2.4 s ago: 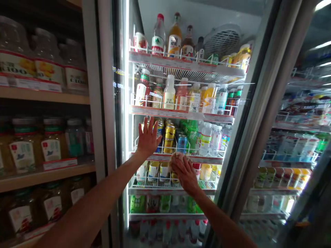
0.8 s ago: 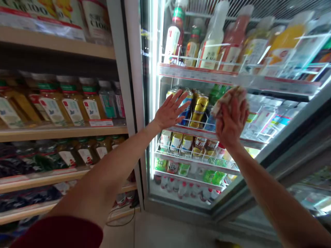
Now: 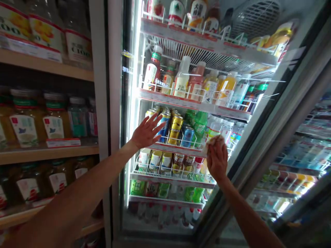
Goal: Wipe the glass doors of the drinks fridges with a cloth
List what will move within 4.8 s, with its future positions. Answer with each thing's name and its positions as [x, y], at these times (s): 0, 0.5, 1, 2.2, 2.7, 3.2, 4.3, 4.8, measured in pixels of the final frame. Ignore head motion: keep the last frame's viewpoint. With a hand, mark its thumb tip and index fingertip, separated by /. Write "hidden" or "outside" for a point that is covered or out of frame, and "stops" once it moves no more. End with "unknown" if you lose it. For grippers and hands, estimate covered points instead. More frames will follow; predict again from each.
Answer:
crumpled beige cloth: [215, 143] [246, 137] [256, 122] [226, 92] [191, 100] [252, 74] [217, 86] [239, 91]
right hand: [208, 154]/[209, 144] [233, 145]/[245, 135] [241, 128]/[255, 117] [225, 107]/[226, 92] [201, 108]/[197, 95] [235, 91]/[241, 74] [256, 92]/[268, 76] [254, 95]/[262, 81]

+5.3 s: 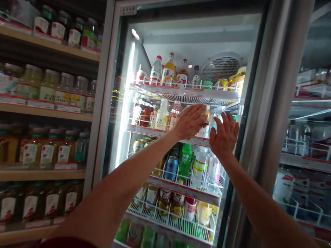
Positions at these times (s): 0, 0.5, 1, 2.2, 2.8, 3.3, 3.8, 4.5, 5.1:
crumpled beige cloth: [195, 118] [186, 121] [191, 124] hidden [143, 103] [143, 103] [135, 101] [182, 125] [186, 123]
left hand: [200, 122]/[201, 114] [191, 126]/[193, 117] [194, 126]/[198, 118] unknown

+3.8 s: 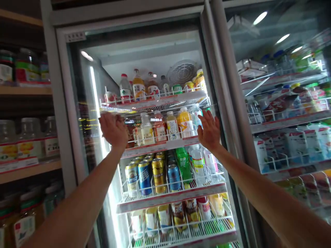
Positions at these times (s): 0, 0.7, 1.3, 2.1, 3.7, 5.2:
crumpled beige cloth: [115, 125] [171, 132] [174, 129] [109, 121] [115, 121] [142, 123]
left hand: [123, 121]/[115, 107] [176, 137]/[178, 126] [180, 136]/[183, 126] [117, 118]/[108, 107] [128, 120]/[123, 108] [146, 127]/[145, 116]

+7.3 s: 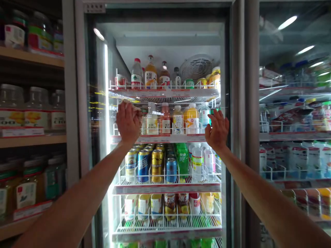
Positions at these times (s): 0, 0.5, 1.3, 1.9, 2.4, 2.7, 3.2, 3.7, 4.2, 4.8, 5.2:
crumpled beige cloth: [132, 114] [166, 118] [161, 107] [181, 124] [200, 126] [158, 156] [151, 158] [164, 156] [179, 156] [196, 153] [196, 155]
left hand: [142, 117]/[136, 105] [163, 136]/[160, 116] unknown
right hand: [209, 125]/[208, 115] [165, 132]/[166, 117] [166, 116]/[161, 105] [186, 130]/[179, 119] [197, 135]/[199, 121] [172, 159]/[166, 148] [165, 161]/[157, 151] [172, 164]/[166, 154] [177, 166]/[174, 154] [190, 164]/[195, 153] [189, 165]/[189, 154]

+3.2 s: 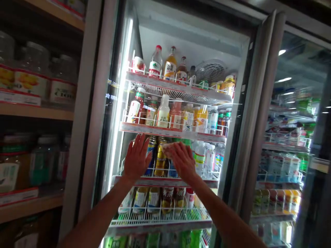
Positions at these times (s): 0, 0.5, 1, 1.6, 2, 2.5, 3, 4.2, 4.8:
crumpled beige cloth: [171, 149] [183, 149] [198, 151] [214, 151] [214, 152] [212, 145] hidden [158, 178] [154, 155]
left hand: [151, 152]/[150, 139] [151, 153]/[150, 139] [145, 161]/[146, 149] [144, 164]/[145, 152] [144, 164]/[145, 153] [144, 165]/[145, 153] [144, 165]/[145, 153] [136, 166]/[137, 153] [121, 180]/[122, 166]
right hand: [182, 155]/[180, 144] [188, 158]/[187, 148] [193, 160]/[194, 149] [205, 160]/[213, 150] [204, 160]/[208, 150] [200, 157]/[204, 146] unknown

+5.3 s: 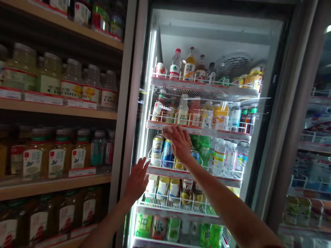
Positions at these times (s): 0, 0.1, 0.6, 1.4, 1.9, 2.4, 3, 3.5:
crumpled beige cloth: [170, 132] [167, 130] [156, 129] [209, 114] [246, 104] [235, 98] [202, 102] [188, 202]
left hand: [147, 175]/[150, 163] [147, 175]/[150, 163] [143, 167]/[149, 158] [166, 126]/[163, 113] [166, 126]/[163, 113] [166, 127]/[163, 113] [165, 126]/[162, 114] [215, 137]/[221, 127]
right hand: [171, 146]/[165, 138] [168, 144]/[162, 134] [161, 137]/[151, 129] unknown

